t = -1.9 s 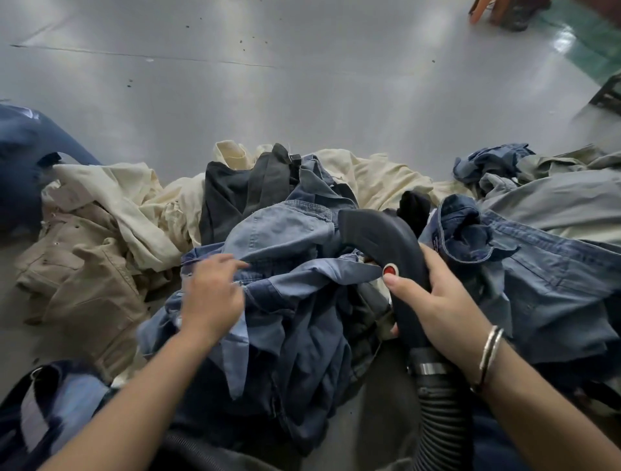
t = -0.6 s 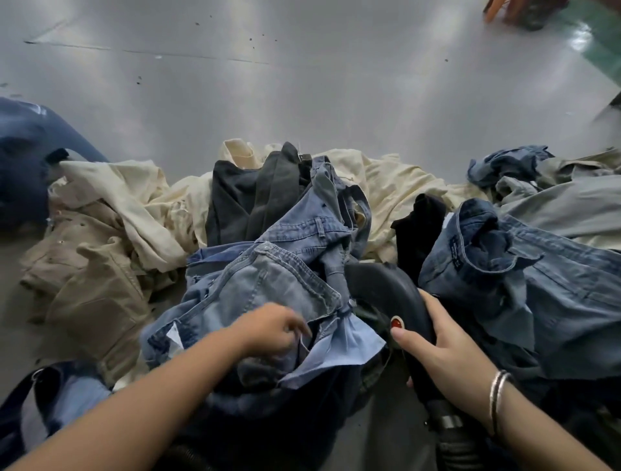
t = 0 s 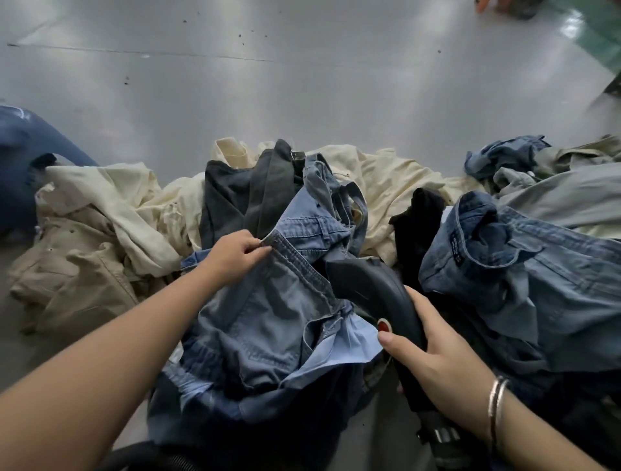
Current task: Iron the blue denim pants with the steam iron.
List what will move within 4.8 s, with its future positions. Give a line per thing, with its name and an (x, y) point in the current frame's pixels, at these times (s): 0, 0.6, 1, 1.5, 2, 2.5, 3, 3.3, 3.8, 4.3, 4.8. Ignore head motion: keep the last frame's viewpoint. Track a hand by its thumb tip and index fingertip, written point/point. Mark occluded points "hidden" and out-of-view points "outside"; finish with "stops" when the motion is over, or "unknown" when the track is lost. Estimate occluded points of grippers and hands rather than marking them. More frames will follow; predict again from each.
black steam iron with red button and hose: (392, 309) (387, 332) (376, 348) (396, 301) (354, 329) (420, 269) (361, 353) (364, 335) (416, 273) (360, 331) (334, 311)
light blue denim pants with straps: (277, 306) (276, 325) (274, 328) (275, 323) (273, 326) (279, 325) (270, 327) (274, 324) (276, 326) (275, 325) (270, 327)
left hand: (267, 249)/(261, 256) (283, 329)/(297, 343) (246, 288)/(290, 284) (227, 301)/(269, 290) (244, 301)/(283, 292) (207, 293)/(248, 282) (244, 308)/(273, 295) (266, 329)/(302, 328) (234, 303)/(252, 276) (260, 330)/(295, 322) (243, 341)/(274, 328)
right hand: (374, 326)/(388, 285) (368, 363)/(371, 294) (352, 391)/(345, 321) (382, 304)/(384, 304) (339, 341)/(345, 346) (406, 272)/(407, 279) (346, 368)/(340, 352) (350, 347)/(352, 349) (401, 275)/(408, 285) (346, 342)/(355, 347) (323, 318)/(328, 327)

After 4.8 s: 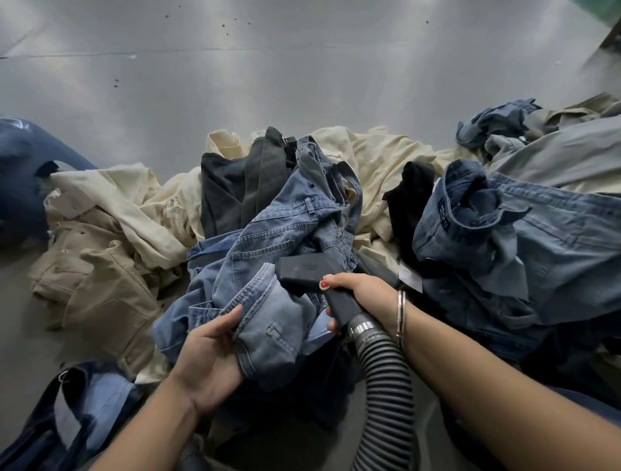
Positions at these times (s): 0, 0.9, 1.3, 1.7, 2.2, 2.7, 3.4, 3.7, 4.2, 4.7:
black steam iron with red button and hose: (327, 277) (359, 274) (361, 268) (370, 277) (357, 273) (335, 307) (343, 278) (367, 255) (385, 242) (337, 300)
light blue denim pants with straps: (271, 296) (275, 295) (273, 294) (276, 297) (279, 297) (265, 307) (276, 303) (275, 297) (273, 300) (267, 311)
left hand: (247, 309)/(275, 297) (243, 283)/(230, 298) (272, 305)/(241, 314) (269, 286)/(283, 273) (277, 287)/(307, 284) (257, 275)/(299, 276) (278, 308)/(292, 275) (269, 302)/(280, 262) (247, 269)/(272, 272) (239, 266)/(278, 271)
right hand: (317, 284)/(322, 291) (349, 283)/(349, 279) (348, 282)/(345, 262) (352, 292)/(351, 260) (341, 286)/(343, 270) (313, 327)/(310, 295) (324, 294)/(324, 274) (348, 270)/(347, 248) (369, 254)/(374, 239) (320, 329)/(315, 281)

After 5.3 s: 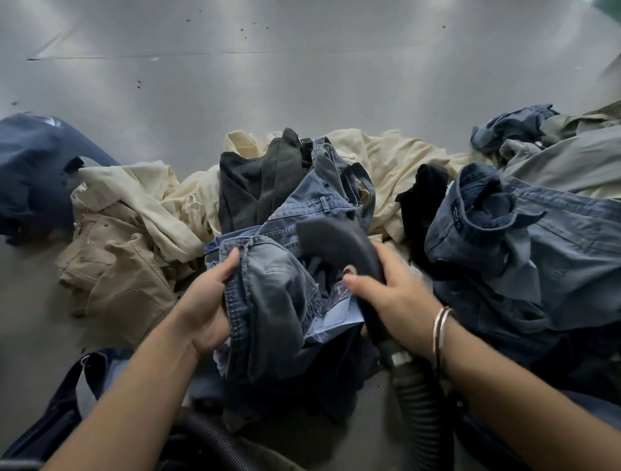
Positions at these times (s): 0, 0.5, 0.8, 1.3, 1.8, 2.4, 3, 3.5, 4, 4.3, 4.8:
black steam iron with red button and hose: (356, 256) (384, 256) (394, 248) (356, 286) (353, 279) (353, 286) (343, 282) (372, 276) (352, 297) (356, 264) (366, 250)
left hand: (244, 251)/(277, 261) (288, 285)/(290, 266) (295, 294)/(284, 295) (271, 286)/(288, 265) (282, 287)/(297, 265) (275, 270)/(292, 278) (273, 275)/(290, 286) (305, 300)/(295, 309) (270, 326)/(311, 298) (264, 331)/(304, 302) (262, 331)/(299, 308)
right hand: (342, 274)/(345, 251) (370, 269)/(372, 250) (377, 262)/(382, 237) (346, 317)/(337, 269) (341, 307)/(333, 266) (337, 311)/(335, 273) (329, 298)/(332, 285) (359, 291)/(357, 270) (341, 314)/(341, 294) (345, 276)/(347, 263) (358, 261)/(363, 252)

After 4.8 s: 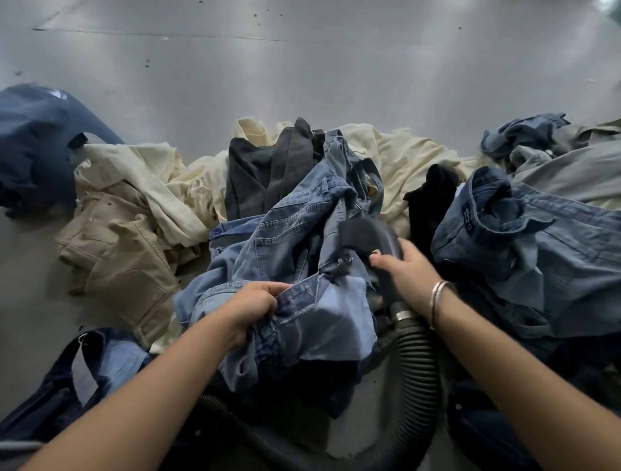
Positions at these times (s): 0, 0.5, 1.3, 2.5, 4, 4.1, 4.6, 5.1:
black steam iron with red button and hose: (379, 245) (356, 293) (425, 232) (416, 248) (350, 259) (354, 288) (356, 276) (347, 241)
light blue denim pants with straps: (293, 280) (291, 277) (291, 282) (289, 287) (274, 314) (271, 313) (270, 312) (276, 305)
left hand: (268, 319)/(306, 298) (296, 309)/(313, 291) (245, 288)/(243, 291) (264, 268)/(289, 271) (240, 271)/(281, 260) (228, 265)/(269, 253) (228, 270)/(271, 258) (204, 291)/(223, 293)
right hand: (370, 255)/(376, 246) (342, 307)/(344, 286) (411, 243)/(414, 234) (399, 263)/(405, 234) (345, 293)/(337, 233) (352, 327)/(335, 266) (355, 309)/(345, 250) (337, 265)/(341, 222)

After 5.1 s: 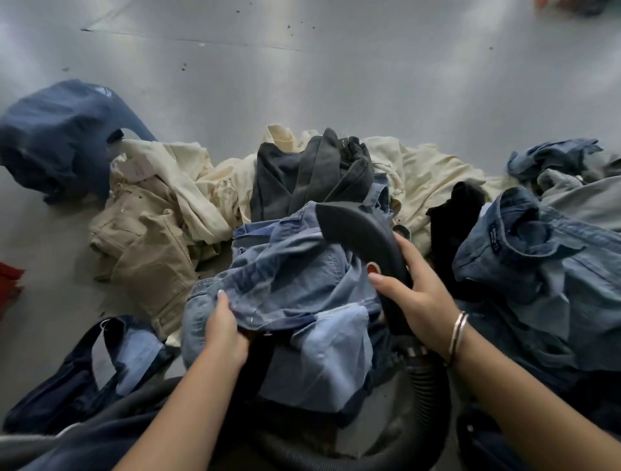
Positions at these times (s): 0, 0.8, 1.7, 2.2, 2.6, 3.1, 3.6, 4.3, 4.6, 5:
black steam iron with red button and hose: (380, 252) (457, 254) (486, 255) (456, 281) (446, 276) (439, 304) (461, 279) (450, 300) (459, 271) (442, 307)
light blue denim pants with straps: (296, 309) (322, 294) (327, 302) (316, 313) (315, 313) (316, 321) (319, 320) (318, 323) (325, 328) (324, 332)
left hand: (229, 288)/(245, 292) (295, 214)/(309, 220) (383, 219)/(377, 226) (314, 308)/(306, 324) (331, 276)/(337, 277) (331, 303)/(334, 252) (340, 296)/(349, 260) (338, 295)/(355, 258) (354, 310)/(374, 268) (351, 307)/(372, 263)
right hand: (368, 274)/(376, 232) (439, 274)/(454, 235) (461, 277)/(487, 237) (433, 297)/(453, 257) (424, 297)/(441, 253) (431, 340)/(449, 275) (453, 316)/(449, 251) (445, 343)/(443, 274) (437, 289)/(446, 240) (436, 346)/(434, 276)

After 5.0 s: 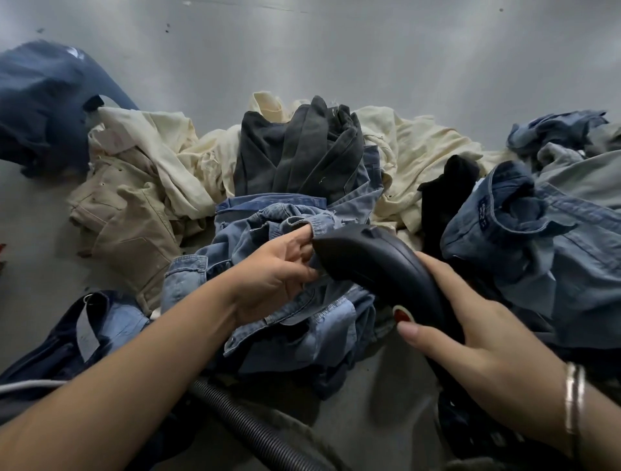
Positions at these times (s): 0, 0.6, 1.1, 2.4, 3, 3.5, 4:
black steam iron with red button and hose: (403, 283) (407, 267) (404, 274) (420, 278) (402, 255) (480, 213) (389, 260)
light blue denim pants with straps: (291, 309) (290, 328) (293, 310) (293, 295) (293, 297) (290, 294) (290, 293)
left hand: (320, 283)/(344, 238) (328, 294)/(356, 239) (324, 280)/(347, 237) (310, 236)/(324, 231) (324, 268)/(340, 242) (316, 240)/(329, 246) (312, 246)/(327, 224)
right hand: (394, 325)/(394, 250) (391, 305)/(399, 232) (385, 300)/(384, 241) (399, 319)/(428, 247) (386, 286)/(384, 229) (471, 251)/(460, 215) (374, 300)/(374, 224)

